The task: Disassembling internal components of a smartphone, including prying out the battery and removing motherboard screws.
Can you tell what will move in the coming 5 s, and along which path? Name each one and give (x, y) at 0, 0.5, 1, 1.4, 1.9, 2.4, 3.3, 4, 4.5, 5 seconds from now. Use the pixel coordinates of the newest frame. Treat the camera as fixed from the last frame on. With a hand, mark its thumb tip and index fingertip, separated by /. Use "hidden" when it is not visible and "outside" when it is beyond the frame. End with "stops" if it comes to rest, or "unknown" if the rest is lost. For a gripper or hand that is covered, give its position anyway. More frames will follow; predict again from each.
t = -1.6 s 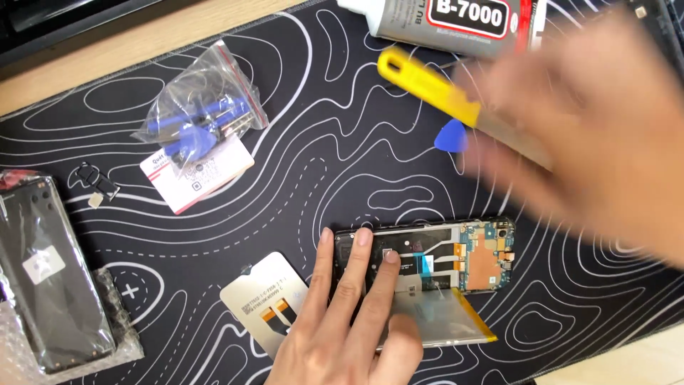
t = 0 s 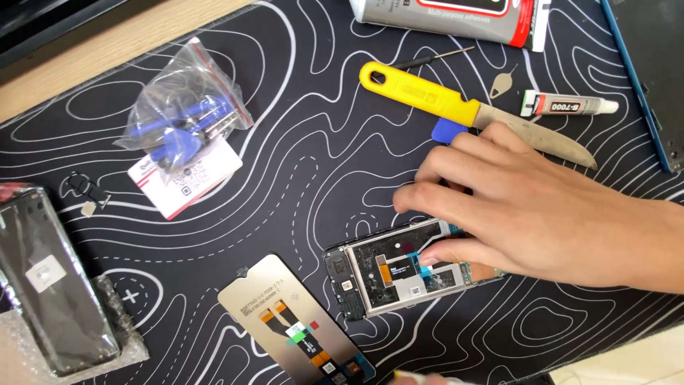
opened smartphone chassis: (411, 265) (420, 264) (408, 262) (420, 261) (422, 255) (435, 251) (435, 244) (418, 255) (403, 265) (403, 265)
silver battery with yellow edges: hidden (345, 292) (310, 195) stops
right hand: (430, 268)/(406, 212) (440, 242)/(439, 229) (445, 281)/(448, 268) (446, 288)/(460, 275) (479, 291)/(492, 312) (490, 281)/(486, 288) (485, 262)/(500, 257) (546, 306)/(554, 331) (533, 107)/(554, 66) (537, 99)/(534, 79)

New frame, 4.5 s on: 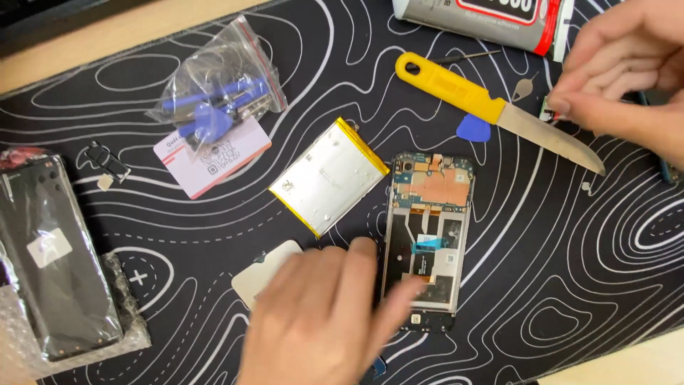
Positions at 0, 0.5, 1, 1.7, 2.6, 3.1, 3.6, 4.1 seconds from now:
silver battery with yellow edges: (328, 176) (331, 171) (331, 172) (344, 192) (340, 187) (351, 193) (358, 191) (309, 151)
left hand: (427, 279)/(369, 261) (322, 208)/(352, 165) (317, 207)/(352, 165) (360, 192)/(384, 186) (353, 187)/(354, 209) (327, 187)/(367, 228) (329, 192)/(353, 227) (289, 139)/(254, 179)
right hand: (546, 104)/(567, 66) (545, 103)/(541, 85) (544, 96)/(529, 72) (378, 177)/(365, 156) (367, 155)/(358, 149) (364, 157)/(352, 141) (356, 155)/(376, 172) (460, 225)/(457, 160)

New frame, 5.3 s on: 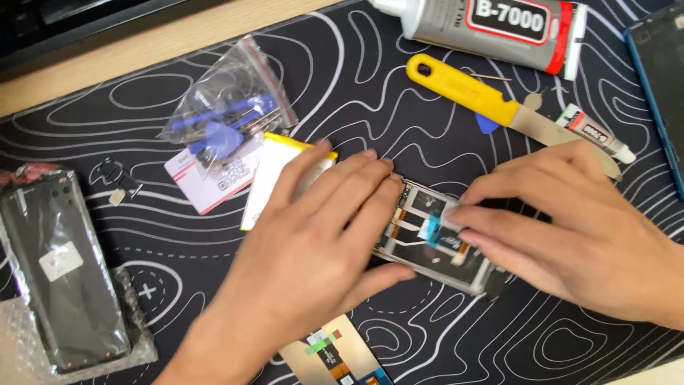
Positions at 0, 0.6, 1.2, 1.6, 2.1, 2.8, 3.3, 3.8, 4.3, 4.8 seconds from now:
opened smartphone chassis: (427, 230) (422, 255) (412, 257) (418, 259) (409, 260) (408, 262) (421, 284) (426, 278) (436, 265) (440, 265)
small black screwdriver: (479, 75) (479, 75) (479, 75) (479, 75) (479, 75) (479, 75) (479, 75) (436, 80) (565, 185) (503, 238)
left hand: (418, 277)/(397, 185) (369, 296)/(386, 208) (355, 285)/(363, 184) (359, 281)/(362, 186) (355, 283)/(361, 179) (354, 279)/(371, 177) (404, 336)/(361, 245) (411, 328)/(350, 249) (389, 317)/(331, 250) (371, 286)/(312, 192)
right hand: (469, 239)/(453, 213) (439, 224)/(407, 233) (402, 234)/(386, 221) (419, 224)/(409, 222) (386, 241)/(377, 237) (393, 260)/(386, 240) (593, 115)/(564, 97) (448, 70)/(480, 55) (554, 199)/(541, 199) (496, 239)/(487, 243)

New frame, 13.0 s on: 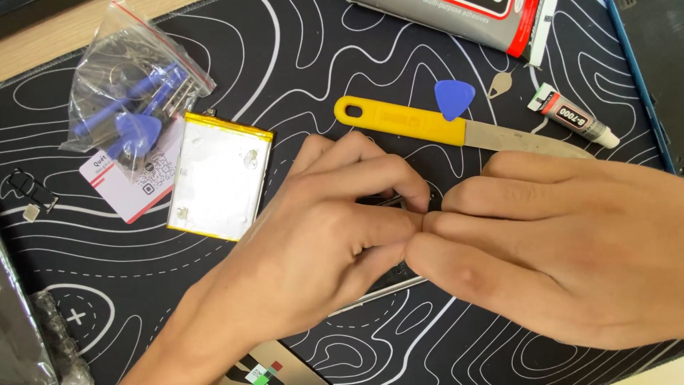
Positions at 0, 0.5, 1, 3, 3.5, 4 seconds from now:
opened smartphone chassis: (385, 273) (382, 281) (397, 280) (410, 271) stops
left hand: (428, 235)/(404, 251) (440, 245)/(413, 245) (458, 228)/(431, 240) (473, 227)/(458, 220) (482, 227)/(440, 231) (489, 238)/(451, 231)

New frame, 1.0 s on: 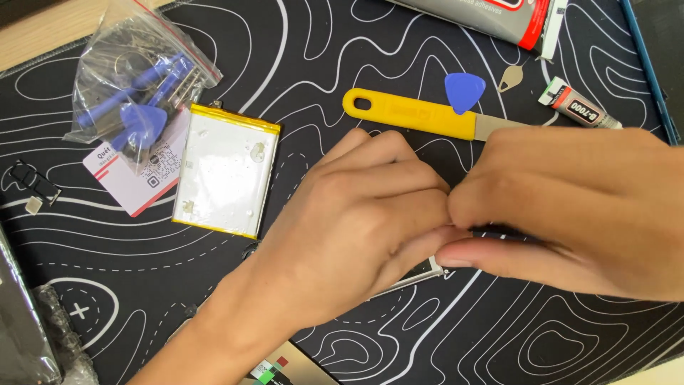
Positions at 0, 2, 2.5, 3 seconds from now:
opened smartphone chassis: (401, 273) (414, 264) stops
left hand: (463, 221)/(435, 233) (479, 220)/(463, 214) (488, 220)/(445, 224) (495, 231)/(456, 225)

